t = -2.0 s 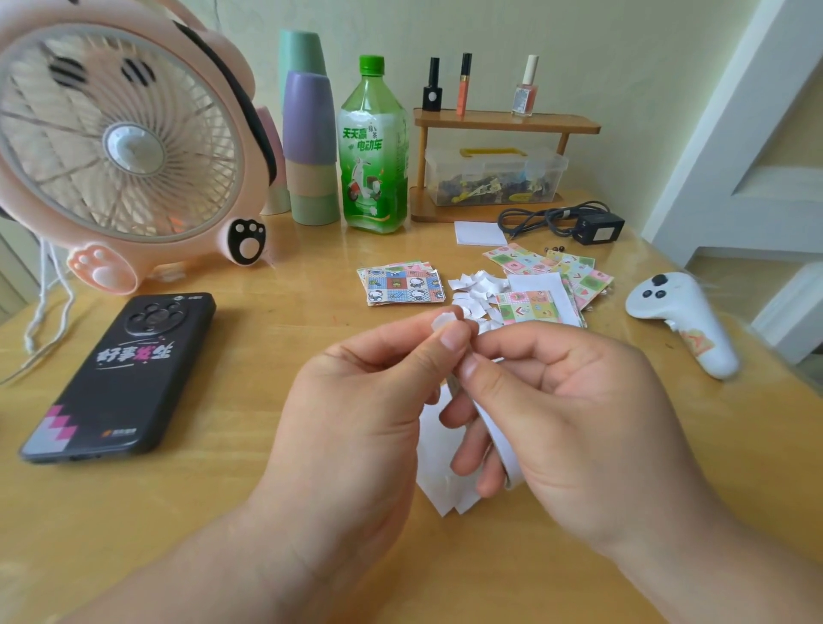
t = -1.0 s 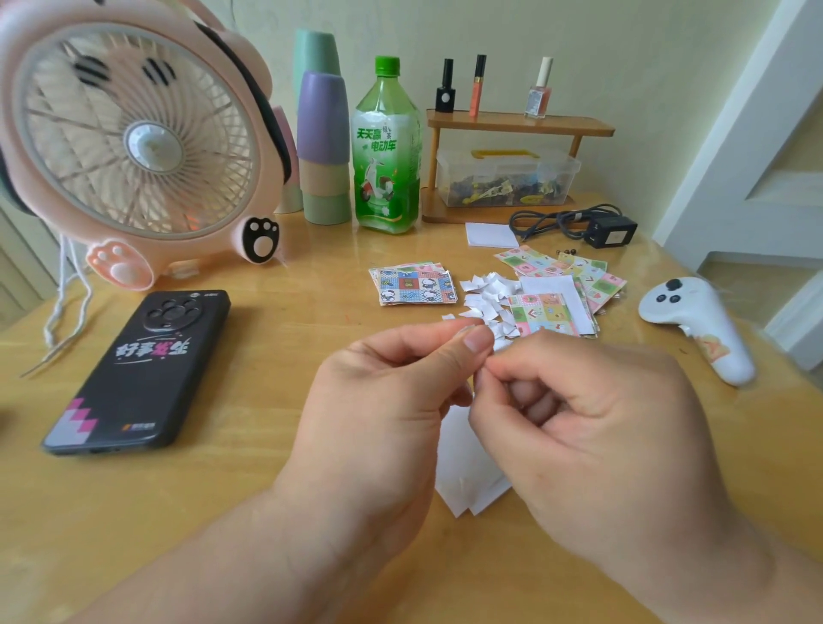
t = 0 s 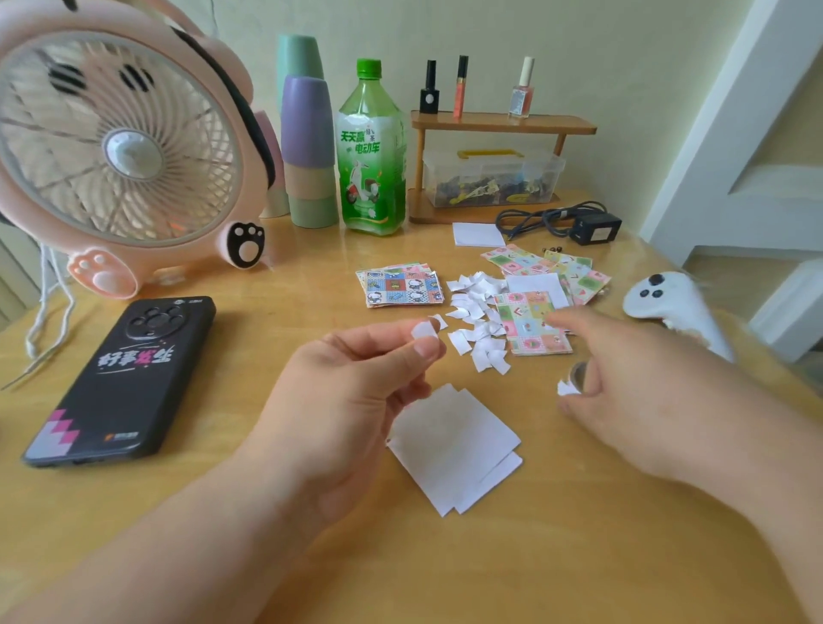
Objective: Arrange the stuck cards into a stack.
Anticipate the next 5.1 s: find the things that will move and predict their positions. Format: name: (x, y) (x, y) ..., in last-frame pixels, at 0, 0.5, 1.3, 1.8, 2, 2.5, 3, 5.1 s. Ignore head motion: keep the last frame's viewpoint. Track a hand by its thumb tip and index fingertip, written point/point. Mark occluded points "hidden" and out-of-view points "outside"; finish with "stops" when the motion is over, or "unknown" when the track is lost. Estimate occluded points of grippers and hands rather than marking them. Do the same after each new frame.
small piece of double-sided tape: (424, 332) (472, 369) (505, 328) (504, 327) (503, 325) (501, 327) (502, 330) (506, 348)
left hand: (441, 350)/(446, 344) (474, 378)/(473, 393) (395, 320)/(518, 328) (429, 324)/(514, 324) (399, 321)/(513, 328) (401, 323)/(519, 330) (399, 315)/(520, 326) unknown
right hand: (547, 389)/(536, 304) (491, 382)/(500, 388) (503, 342)/(513, 328) (503, 342)/(515, 343) (502, 341)/(514, 319) (500, 338)/(508, 317) (502, 339)/(505, 335) (511, 358)/(501, 385)

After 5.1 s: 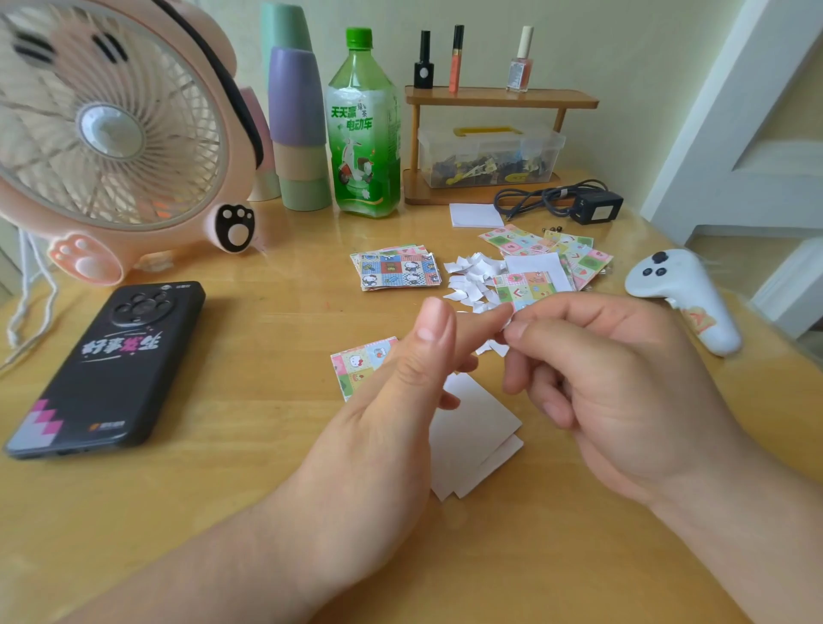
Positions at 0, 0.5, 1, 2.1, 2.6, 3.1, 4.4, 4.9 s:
white-backed paper card: (465, 431) (465, 431) (465, 431) (444, 431) (443, 430) (443, 423) (500, 391) (512, 394)
right hand: (512, 336)/(502, 365) (516, 333)/(497, 353) (510, 335)/(516, 355) (451, 420)/(459, 330) (477, 434)/(475, 372) (468, 423)/(446, 346) (482, 328)/(496, 357) (477, 325)/(498, 358)

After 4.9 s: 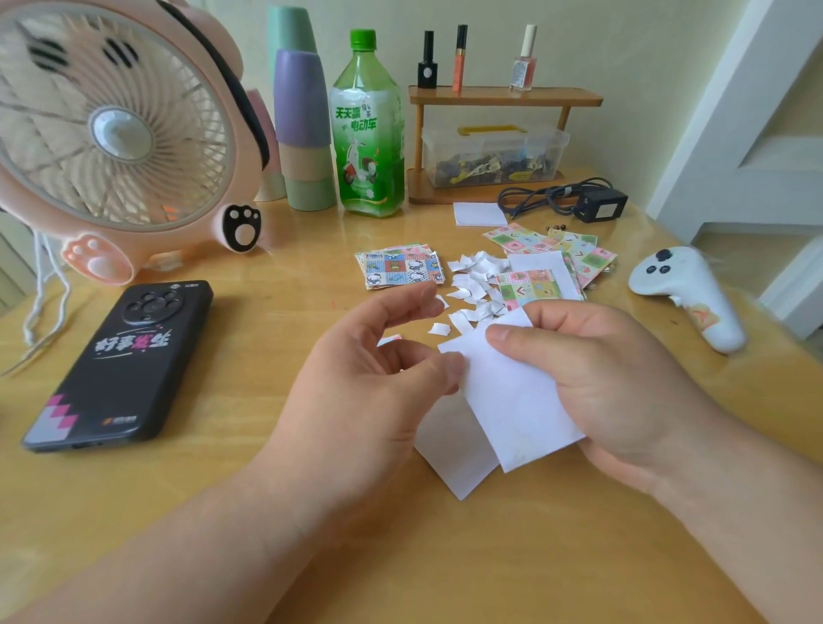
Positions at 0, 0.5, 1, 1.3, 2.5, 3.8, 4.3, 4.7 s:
white double-sided tape roll: (642, 370) (642, 370) (642, 370) (642, 370) (642, 370) (642, 370) (623, 384) (612, 392)
white-backed paper card: (513, 390) (532, 401) (538, 400) (554, 393) (584, 396) (508, 429) (518, 451) (518, 451)
left hand: (474, 375)/(447, 292) (437, 392)/(481, 328) (470, 367)/(498, 333) (486, 358)/(508, 335) (483, 379)/(507, 207) (454, 343)/(447, 317) (428, 333)/(406, 289) (457, 351)/(421, 280)
right hand: (479, 322)/(500, 354) (502, 350)/(456, 350) (494, 354)/(455, 348) (507, 355)/(502, 363) (536, 373)/(457, 364) (463, 434)/(457, 316) (495, 378)/(520, 324) (553, 384)/(554, 358)

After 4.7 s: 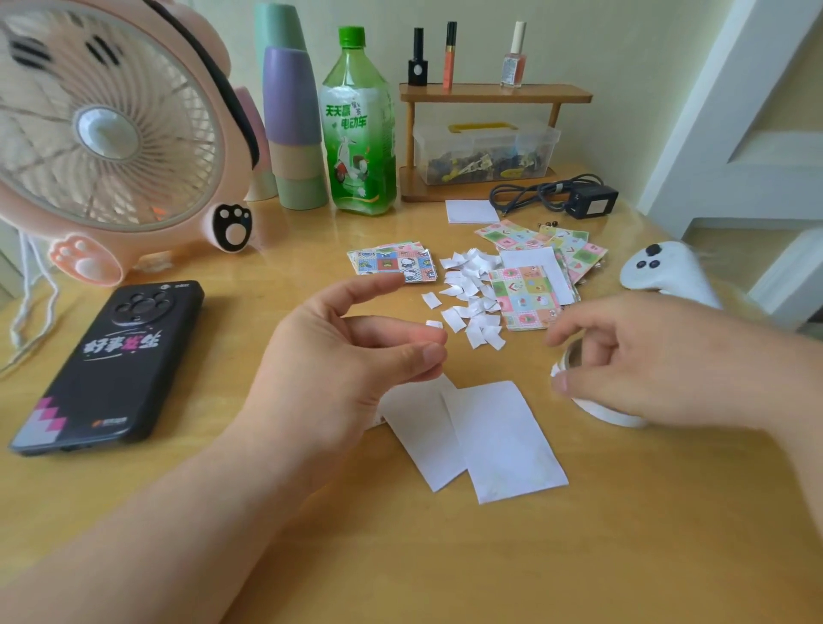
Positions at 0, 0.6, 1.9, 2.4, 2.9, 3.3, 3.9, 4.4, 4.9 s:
white double-sided tape roll: (602, 386) (561, 343) (488, 356) (482, 379) (489, 386) (480, 383) (496, 301) (602, 386) (615, 385)
small piece of double-sided tape: hidden hidden hidden hidden hidden hidden hidden (464, 315) (479, 308)
left hand: (448, 348)/(411, 277) (451, 361)/(390, 239) (464, 320)/(462, 277) (470, 324)/(481, 293) (486, 327)/(468, 287) (480, 302)/(455, 286) (387, 284)/(386, 278) (409, 294)/(471, 309) (438, 408)/(493, 306)
right hand: (544, 379)/(546, 353) (568, 360)/(531, 327) (476, 339)/(476, 258) (443, 324)/(461, 286) (460, 329)/(458, 340) (446, 326)/(450, 344) (482, 303)/(480, 326) (563, 342)/(595, 372) (539, 305)/(560, 319)

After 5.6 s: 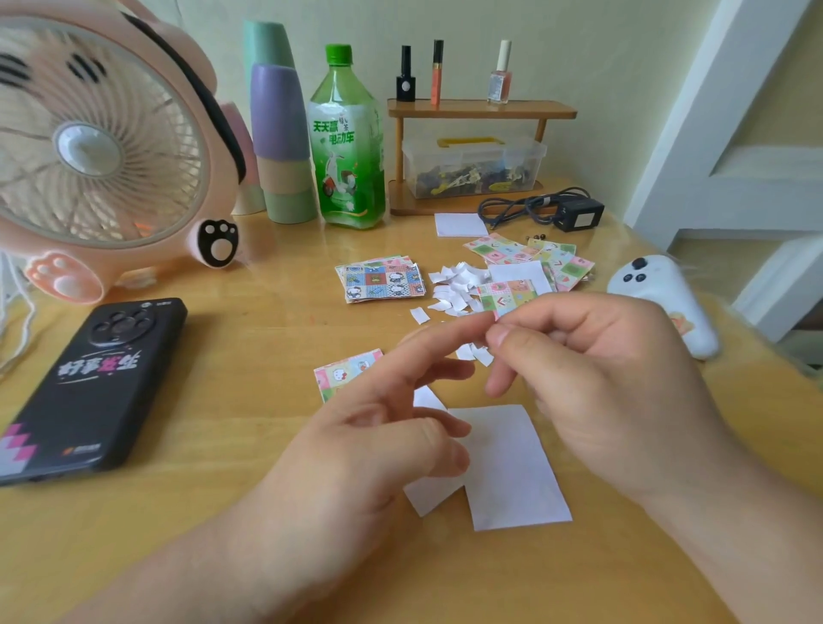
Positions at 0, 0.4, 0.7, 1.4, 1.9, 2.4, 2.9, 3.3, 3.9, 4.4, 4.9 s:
white-backed paper card: (511, 466) (511, 466) (511, 466) (511, 466) (511, 466) (511, 466) (508, 468) (510, 470) (488, 428) (515, 405) (568, 500)
small piece of double-sided tape: (490, 335) (492, 333) (494, 333) (481, 342) (416, 328) (404, 326) (434, 345) (448, 339) (449, 342) (462, 332) hidden
left hand: (450, 479)/(510, 338) (459, 480)/(516, 332) (459, 496)/(482, 362) (412, 416)/(492, 327) (366, 359)/(431, 308) (430, 375)/(415, 303) (451, 402)/(448, 326) (459, 399)/(453, 330) (466, 419)/(457, 324) (471, 443)/(474, 328) (478, 443)/(494, 344)
right hand: (480, 328)/(492, 371) (502, 330)/(476, 352) (500, 329)/(487, 350) (513, 354)/(504, 375) (508, 349)/(512, 362) (503, 346)/(477, 324) (496, 438)/(489, 400) (498, 438)/(475, 378) (478, 425)/(464, 345) (490, 394)/(469, 392) (506, 464)/(538, 484)

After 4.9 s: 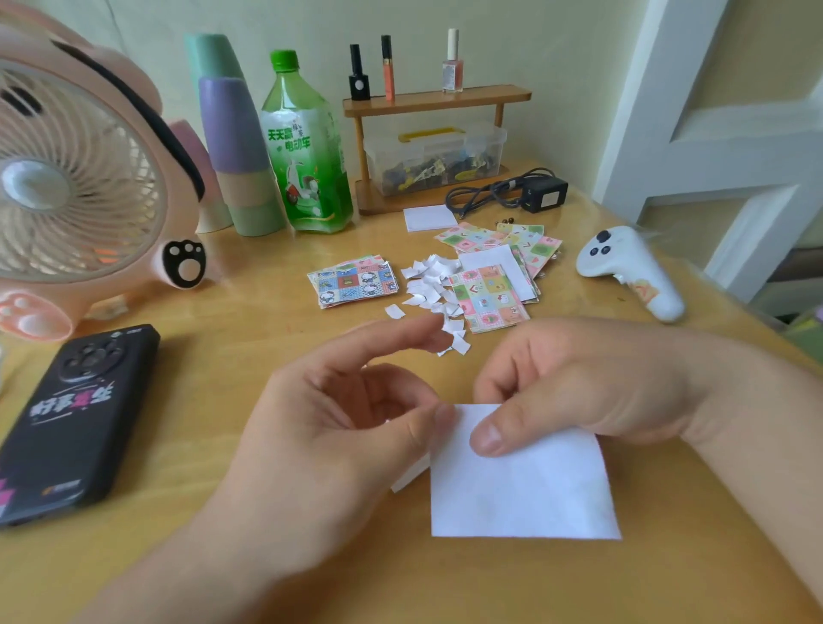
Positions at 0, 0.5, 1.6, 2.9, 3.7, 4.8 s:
white-backed paper card: (521, 473) (380, 354) (426, 330) (436, 336) (451, 335) (449, 335)
small piece of double-sided tape: hidden hidden (353, 284) hidden (377, 283) (402, 321)
left hand: (448, 430)/(453, 332) (368, 346)/(320, 265) (386, 366)/(355, 276) (354, 386)/(375, 290) (373, 401)/(368, 270) (396, 369)/(329, 237)
right hand: (477, 447)/(510, 462) (411, 339)/(375, 319) (432, 346)/(398, 327) (432, 361)/(432, 344) (442, 338)/(429, 366) (439, 338)/(429, 362)

